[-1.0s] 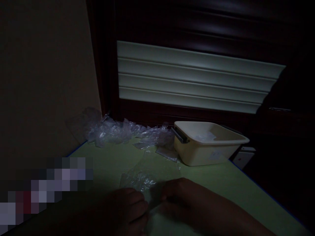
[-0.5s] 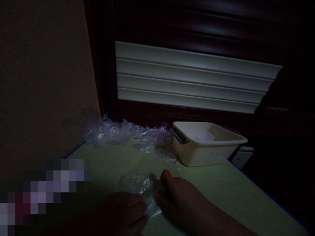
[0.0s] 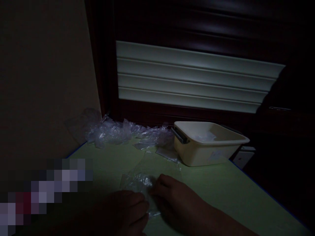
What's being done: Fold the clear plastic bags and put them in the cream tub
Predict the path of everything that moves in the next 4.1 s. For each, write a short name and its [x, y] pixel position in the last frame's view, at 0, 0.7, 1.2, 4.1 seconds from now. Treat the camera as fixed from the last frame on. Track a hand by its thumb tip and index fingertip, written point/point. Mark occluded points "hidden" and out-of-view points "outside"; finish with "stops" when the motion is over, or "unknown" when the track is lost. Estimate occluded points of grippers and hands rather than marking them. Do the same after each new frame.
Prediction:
clear plastic bag: [147, 186] [151, 188] [161, 194] [155, 182]
left hand: outside/[143, 224] [145, 226]/[147, 218] [155, 228]/[158, 213] [150, 204]/[156, 205]
right hand: [158, 199]/[152, 205] [167, 200]/[164, 201] [198, 202]/[182, 196] [176, 181]/[175, 186]

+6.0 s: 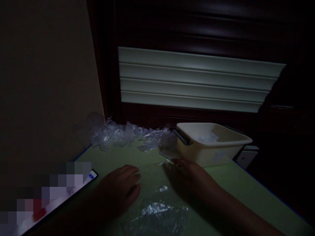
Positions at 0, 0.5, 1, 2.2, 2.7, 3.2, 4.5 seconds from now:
clear plastic bag: [157, 202] [160, 202] [161, 203] [158, 208] [154, 212] [159, 209] [155, 206]
left hand: [136, 184]/[140, 184] [137, 180]/[142, 173] [138, 177]/[139, 178] [133, 183]/[137, 187] [136, 185]/[138, 188] [134, 186]/[135, 191] [136, 182]/[138, 187]
right hand: [175, 173]/[167, 171] [171, 169]/[168, 160] [170, 168]/[171, 166] unknown

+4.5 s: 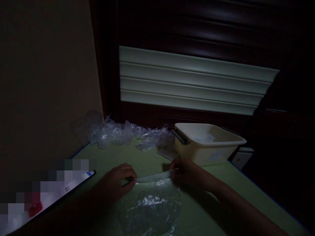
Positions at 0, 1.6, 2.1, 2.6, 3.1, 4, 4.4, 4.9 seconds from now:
clear plastic bag: [152, 203] [142, 207] [150, 203] [151, 205] [150, 200] [150, 205] [151, 208] [140, 211]
left hand: [133, 180]/[135, 185] [124, 194]/[130, 198] [127, 192]/[128, 199] [128, 188]/[137, 186] [131, 197]/[133, 189] [128, 201]/[131, 199] [126, 200]/[130, 205] [127, 203]/[131, 210]
right hand: [174, 178]/[170, 173] [144, 234]/[140, 183] [180, 191]/[172, 189] [171, 185]/[171, 183] [170, 177]/[172, 177] [175, 191]/[170, 190] [175, 225]/[158, 179] [153, 226]/[142, 213]

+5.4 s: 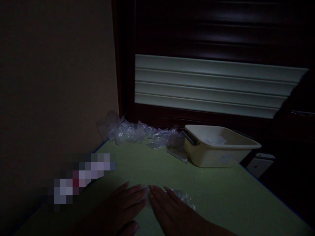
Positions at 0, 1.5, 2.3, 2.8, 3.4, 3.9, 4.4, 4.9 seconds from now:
clear plastic bag: [160, 197] [166, 185] [165, 178] [164, 178] [166, 180] [166, 178] [168, 177] [167, 181]
left hand: [133, 216]/[149, 202] [149, 197]/[167, 197] [158, 190]/[163, 195] [154, 189]/[157, 188] [160, 186]/[169, 186] [158, 189]/[169, 182] [158, 202]/[166, 189] [156, 188]/[162, 189]
right hand: [157, 218]/[147, 197] [176, 196]/[171, 198] [175, 199]/[169, 189] [172, 188]/[174, 183] [174, 192]/[165, 192] [176, 195]/[166, 191] [178, 188]/[171, 192] [175, 200]/[168, 186]

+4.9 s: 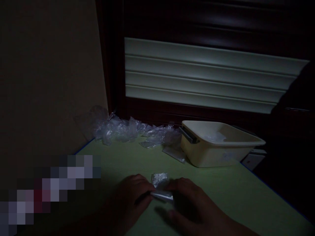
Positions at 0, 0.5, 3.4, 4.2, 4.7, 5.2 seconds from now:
clear plastic bag: [161, 187] [159, 191] [180, 171] [217, 141] [206, 143] [212, 135]
left hand: [148, 196]/[156, 197] [146, 191]/[152, 183] unknown
right hand: [170, 212]/[162, 194] [165, 204]/[160, 188] [187, 163]/[186, 169] [213, 132]/[212, 130] [208, 140]/[207, 138] [195, 118]/[190, 117]

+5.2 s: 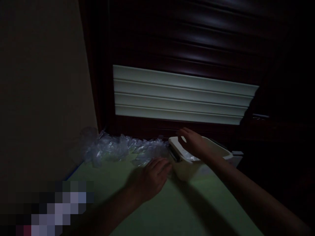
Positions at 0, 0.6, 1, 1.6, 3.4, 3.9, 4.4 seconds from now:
clear plastic bag: hidden [132, 146] [129, 148] [140, 145] [143, 159] [141, 188] [139, 183]
left hand: [165, 171]/[172, 167] [123, 188]/[126, 191] [125, 192]/[128, 190] [125, 189]/[128, 189] [138, 185]/[138, 172] unknown
right hand: [180, 137]/[176, 136] [122, 162]/[120, 156] [124, 147]/[125, 143] [140, 128]/[143, 126] [159, 148]/[152, 149] [163, 173]/[163, 178] [178, 167]/[175, 174]

